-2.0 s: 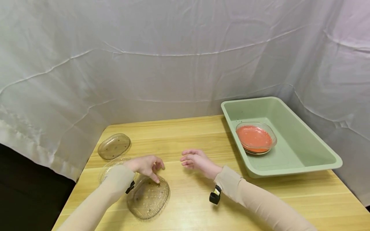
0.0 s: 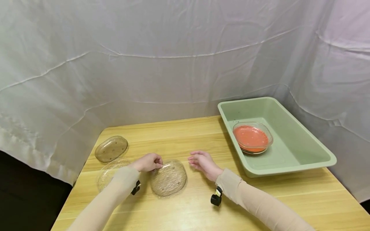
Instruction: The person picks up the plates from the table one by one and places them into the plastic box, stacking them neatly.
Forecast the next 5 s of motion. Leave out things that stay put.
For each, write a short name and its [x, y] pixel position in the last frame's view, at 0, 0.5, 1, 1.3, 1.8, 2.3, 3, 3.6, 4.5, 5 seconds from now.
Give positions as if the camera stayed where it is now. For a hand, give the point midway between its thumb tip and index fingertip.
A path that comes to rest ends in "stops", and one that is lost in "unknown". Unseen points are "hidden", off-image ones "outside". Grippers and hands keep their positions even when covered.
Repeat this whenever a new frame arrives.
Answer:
brown translucent plate: [169, 178] [177, 167] [180, 158] [181, 152] [183, 143] [188, 140] [193, 143] [194, 145] [195, 144] [198, 138]
left hand: [163, 167] [168, 160] [170, 154] [170, 149] [172, 142] [176, 139] [182, 141] [184, 142] [178, 137] [178, 135]
right hand: [192, 157] [197, 154] [201, 152] [203, 148] [205, 142] [207, 134] [203, 136] [203, 140] [204, 141] [208, 134]

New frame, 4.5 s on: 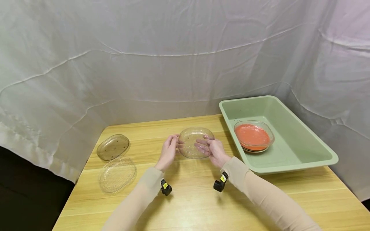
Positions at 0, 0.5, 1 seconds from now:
brown translucent plate: [197, 142] [199, 136] [212, 126]
left hand: [179, 136] [179, 133] [188, 132]
right hand: [206, 139] [209, 132] [222, 123]

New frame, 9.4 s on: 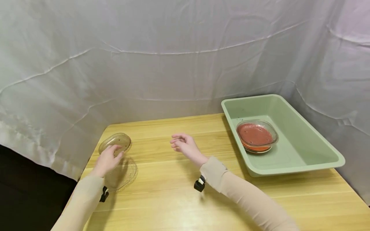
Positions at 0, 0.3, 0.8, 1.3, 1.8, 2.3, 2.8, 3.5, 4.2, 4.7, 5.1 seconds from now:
clear plastic plate: [120, 174] [120, 174] [120, 174] [122, 176] [133, 175] [141, 174] [141, 169] [149, 161] [166, 146] [177, 135] [183, 130]
left hand: [124, 149] [116, 154] [112, 160] [118, 163] [128, 167] [132, 167] [133, 164] [142, 157] [158, 144] [168, 132] [173, 129]
right hand: [175, 139] [171, 145] [171, 151] [170, 152] [171, 153] [171, 153] [170, 154] [178, 153] [191, 146] [199, 135] [203, 130]

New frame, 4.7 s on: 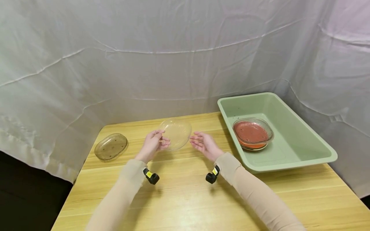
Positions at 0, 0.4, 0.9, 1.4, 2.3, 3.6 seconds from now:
clear plastic plate: [175, 134] [181, 129] [189, 131] [191, 133] [193, 136] [196, 133]
left hand: [165, 132] [170, 129] [177, 130] [179, 132] [182, 135] [176, 131]
right hand: [196, 133] [200, 129] [202, 126] [204, 125] stops

